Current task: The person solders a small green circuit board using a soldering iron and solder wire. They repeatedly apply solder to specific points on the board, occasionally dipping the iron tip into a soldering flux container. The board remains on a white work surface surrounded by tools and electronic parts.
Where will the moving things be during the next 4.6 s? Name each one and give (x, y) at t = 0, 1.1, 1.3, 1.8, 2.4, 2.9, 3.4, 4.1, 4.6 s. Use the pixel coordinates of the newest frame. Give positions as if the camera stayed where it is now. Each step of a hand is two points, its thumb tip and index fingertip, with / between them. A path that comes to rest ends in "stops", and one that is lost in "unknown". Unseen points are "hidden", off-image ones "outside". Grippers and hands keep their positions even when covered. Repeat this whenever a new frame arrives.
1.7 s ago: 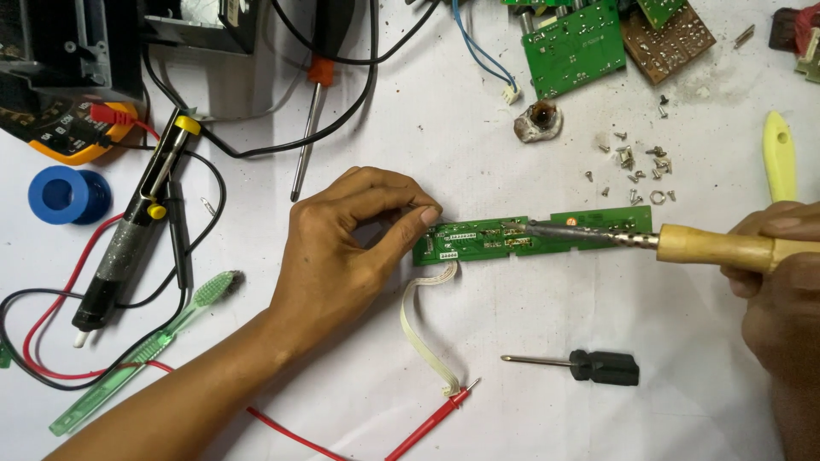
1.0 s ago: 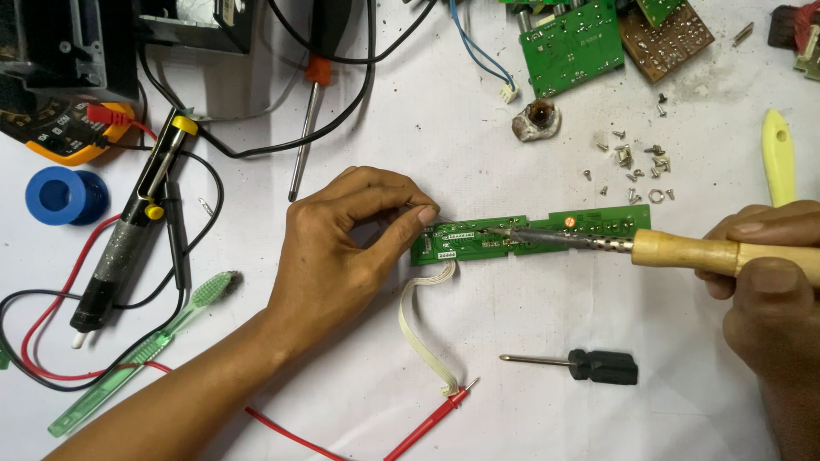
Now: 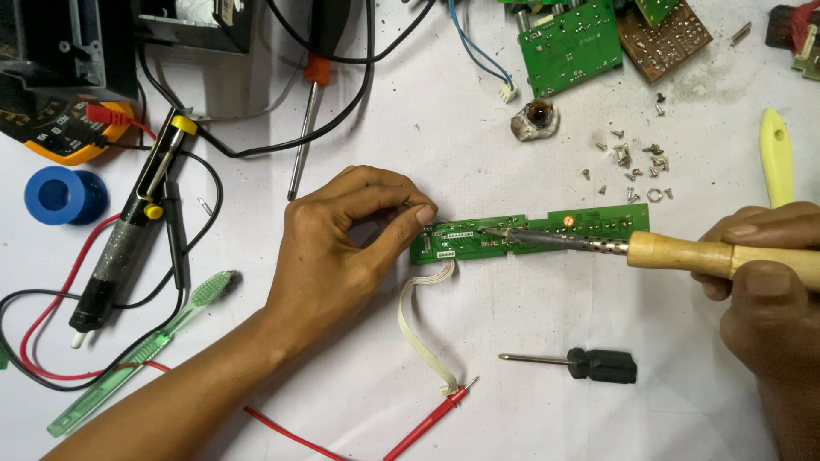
wooden-handled soldering iron: (648, 250) (646, 253) (647, 253) (645, 252) (658, 250) (652, 252) (666, 251) (658, 252) (659, 251)
right hand: (762, 251)/(742, 241) (764, 260)/(739, 241) (765, 267)/(738, 242) (761, 262)/(735, 242) (786, 258)/(754, 235) (782, 264)/(748, 237) (798, 258)/(770, 236) (781, 256)/(751, 237) (787, 257)/(753, 237)

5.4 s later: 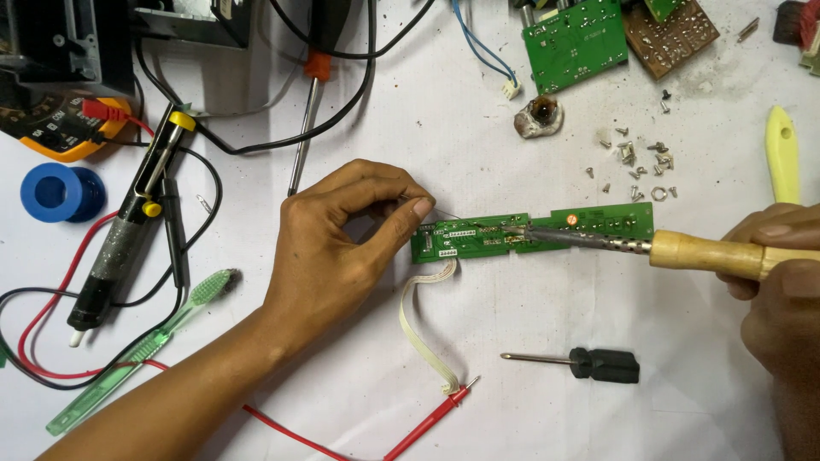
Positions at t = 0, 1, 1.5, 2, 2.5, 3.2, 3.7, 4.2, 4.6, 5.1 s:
wooden-handled soldering iron: (671, 250) (663, 258) (659, 260) (656, 260) (670, 256) (666, 257) stops
left hand: (426, 206)/(431, 205) (435, 217)/(439, 214) (437, 218)/(442, 217) (437, 217)/(442, 216) (438, 217)/(442, 215) (441, 217)/(445, 217) (440, 218)/(445, 218) (437, 213)/(442, 216) (438, 214)/(443, 217) (430, 205)/(434, 205)
right hand: (801, 246)/(773, 232) (796, 249)/(763, 240) (789, 266)/(750, 243) (786, 270)/(747, 244) (808, 248)/(769, 238) (800, 247)/(764, 236) (792, 258)/(763, 239) (801, 251)/(762, 242) (801, 255)/(763, 244) (795, 251)/(757, 241)

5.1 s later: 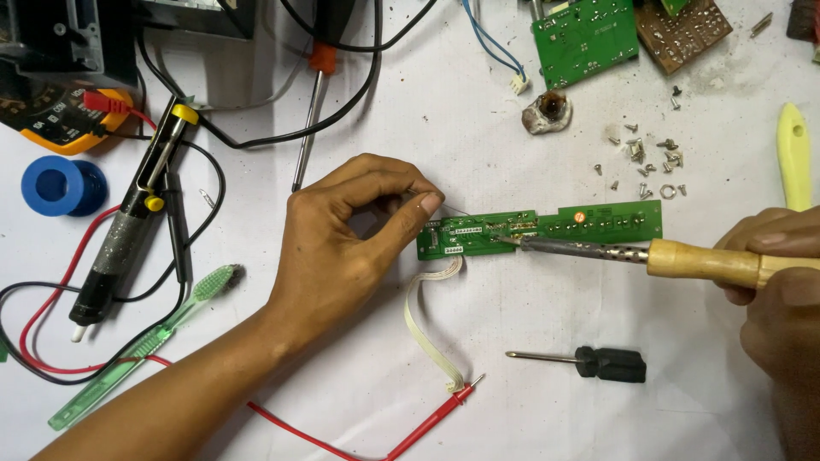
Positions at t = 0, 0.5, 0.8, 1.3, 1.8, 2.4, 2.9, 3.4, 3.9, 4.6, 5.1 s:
wooden-handled soldering iron: (669, 259) (666, 259) (675, 257) (671, 257) (675, 258) (674, 258) (674, 258) (689, 255) (749, 163) (712, 145) (761, 136)
thin solder wire: (463, 214) (462, 214) (462, 213) (462, 214) (463, 215) (464, 216) (463, 217) (462, 216) (488, 184) (528, 93) (536, 99)
left hand: (436, 202)/(441, 202) (435, 201)/(440, 201) (435, 201)/(440, 201) (435, 201)/(440, 202) (435, 202)/(440, 203) (436, 201)/(441, 204) (438, 204)/(443, 204) (437, 204)/(443, 204) (454, 177)/(457, 173) (497, 85)/(499, 81) (517, 91)/(519, 91)
right hand: (806, 251)/(767, 240) (802, 249)/(759, 259) (816, 257)/(771, 241) (810, 245)/(769, 239) (810, 256)/(772, 239) (814, 248)/(773, 240) (809, 248)/(774, 240) outside/(780, 259) outside/(812, 199) (813, 158)/(818, 149) outside

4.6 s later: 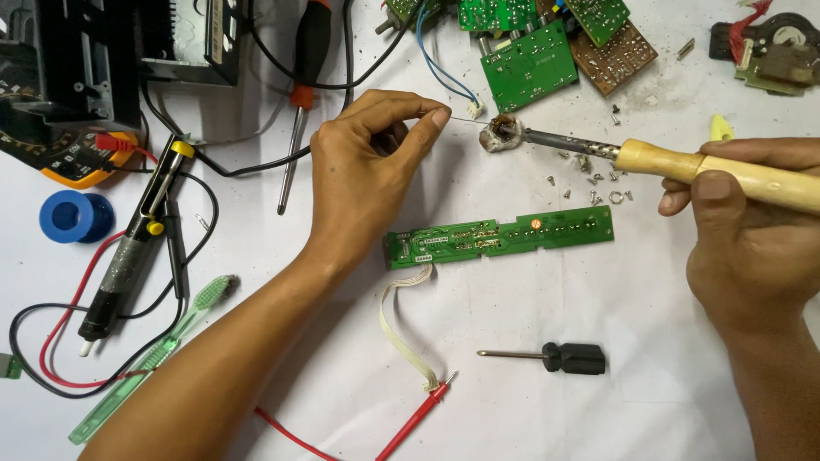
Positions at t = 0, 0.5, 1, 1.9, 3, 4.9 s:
wooden-handled soldering iron: (637, 158) (681, 148) (670, 157) (664, 163) (667, 160) (645, 281)
thin solder wire: (470, 122) (478, 126) (478, 126) (472, 124) (468, 120) (434, 233)
left hand: (443, 116)/(446, 113) (460, 120)/(464, 120) (460, 121)/(463, 119) (448, 118)/(452, 116) (444, 113)/(447, 112) (419, 223)/(421, 226)
right hand: (713, 165)/(723, 157) (792, 165)/(766, 147) (783, 173)/(762, 155) (775, 178)/(755, 161) (780, 171)/(754, 155) (735, 283)/(734, 260)

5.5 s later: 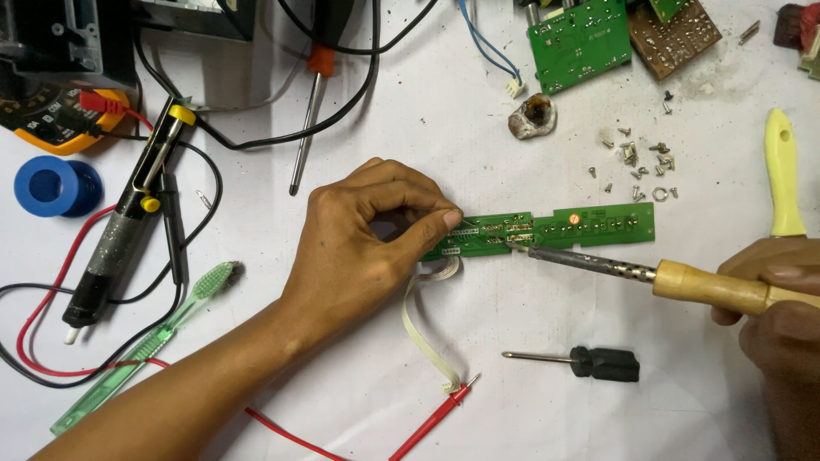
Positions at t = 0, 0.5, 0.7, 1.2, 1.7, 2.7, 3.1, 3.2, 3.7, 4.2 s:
right hand: (790, 303)/(779, 280) (777, 280)/(789, 265) (788, 279)/(789, 258) (794, 303)/(787, 275) (781, 270)/(749, 306) (778, 283)/(787, 270) (785, 291)/(772, 263) (778, 292)/(774, 267) (777, 266)/(734, 321) (780, 273)/(781, 264)

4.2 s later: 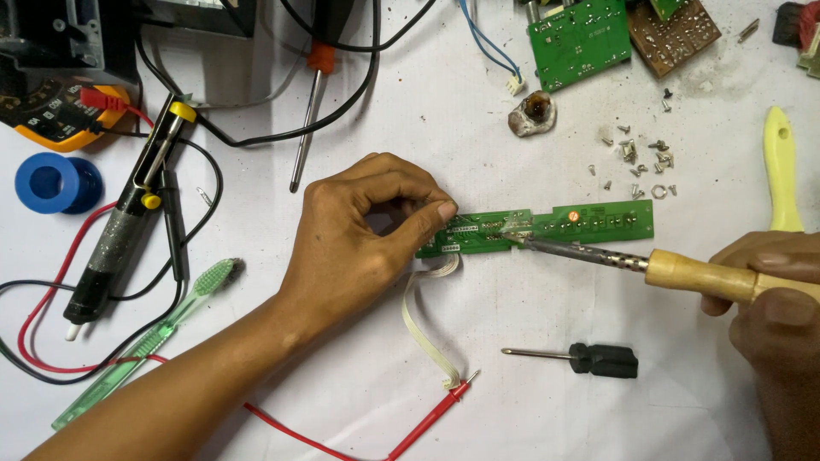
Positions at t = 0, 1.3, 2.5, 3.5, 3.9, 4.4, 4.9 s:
wooden-handled soldering iron: (666, 270) (675, 274) (676, 273) (675, 272) (678, 272) (671, 265) (690, 250)
thin solder wire: (473, 222) (471, 219) (470, 218) (469, 219) (469, 219) (458, 206) (432, 209)
left hand: (452, 206)/(454, 209) (449, 203)/(451, 206) (447, 199)/(450, 205) (446, 200)/(448, 204) (445, 200)/(447, 203) (428, 187)/(427, 191) (405, 193)/(402, 198)
right hand: (778, 271)/(779, 262) (790, 284)/(733, 324) (785, 273)/(729, 318) (772, 305)/(741, 317) (772, 262)/(736, 317) (783, 292)/(726, 319) (764, 245)/(732, 278)

